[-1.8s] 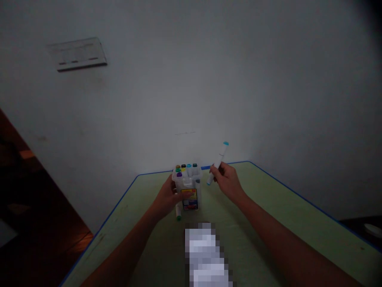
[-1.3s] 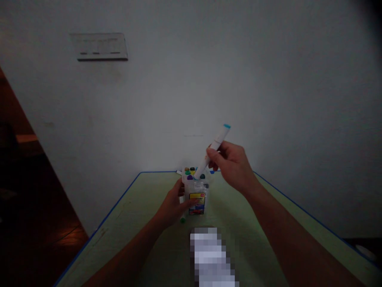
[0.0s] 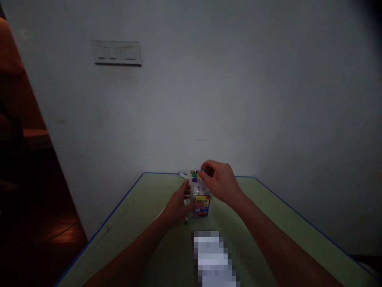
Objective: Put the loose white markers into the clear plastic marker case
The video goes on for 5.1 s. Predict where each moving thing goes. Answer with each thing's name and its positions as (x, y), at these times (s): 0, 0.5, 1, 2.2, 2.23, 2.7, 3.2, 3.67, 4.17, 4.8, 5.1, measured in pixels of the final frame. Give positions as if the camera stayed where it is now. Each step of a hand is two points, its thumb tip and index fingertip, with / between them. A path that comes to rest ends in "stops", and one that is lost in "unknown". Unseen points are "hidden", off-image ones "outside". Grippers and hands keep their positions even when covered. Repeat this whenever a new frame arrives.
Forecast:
white marker with orange caps: hidden hidden hidden (169, 191) (171, 190) (178, 186) (178, 187) (181, 190) (179, 188) (177, 182) (178, 180)
left hand: (202, 203)/(196, 184) (202, 204)/(195, 182) (196, 205)/(196, 188) (176, 183)/(175, 183) (177, 182)/(175, 182) (179, 183)/(177, 183) (181, 182)/(176, 174) (184, 189)/(183, 182) (182, 196)/(181, 196) (179, 190)/(179, 183) (181, 187)/(179, 180)
right hand: (199, 172)/(200, 174) (200, 175)/(199, 179) (208, 188)/(208, 198) (205, 199)/(202, 204) stops

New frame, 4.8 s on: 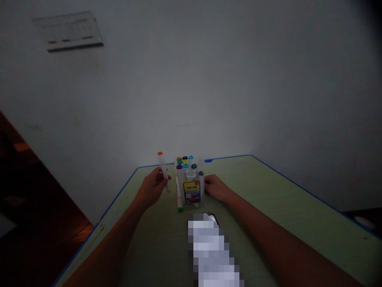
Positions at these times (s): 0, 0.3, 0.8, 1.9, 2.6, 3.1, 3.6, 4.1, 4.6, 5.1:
white marker with orange caps: (164, 172) (164, 170) (165, 168) (167, 162) (167, 168) (167, 169) (168, 169) stops
left hand: (169, 180)/(169, 172) (170, 176)/(168, 170) (170, 174)/(170, 170) (173, 167)/(172, 164) (172, 176)/(173, 172) stops

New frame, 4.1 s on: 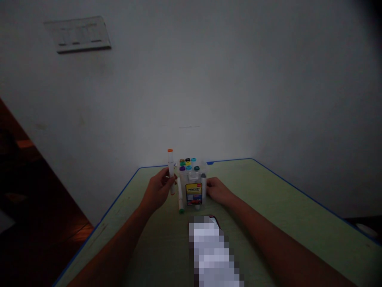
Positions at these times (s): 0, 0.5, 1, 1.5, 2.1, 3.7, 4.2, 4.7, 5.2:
white marker with orange caps: (171, 171) (172, 172) (171, 173) (172, 181) stops

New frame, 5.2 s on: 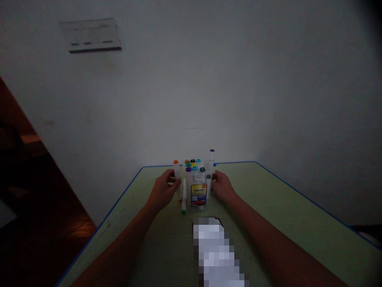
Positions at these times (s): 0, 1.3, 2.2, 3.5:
white marker with purple caps: (211, 167) (209, 170) (210, 175) (209, 171)

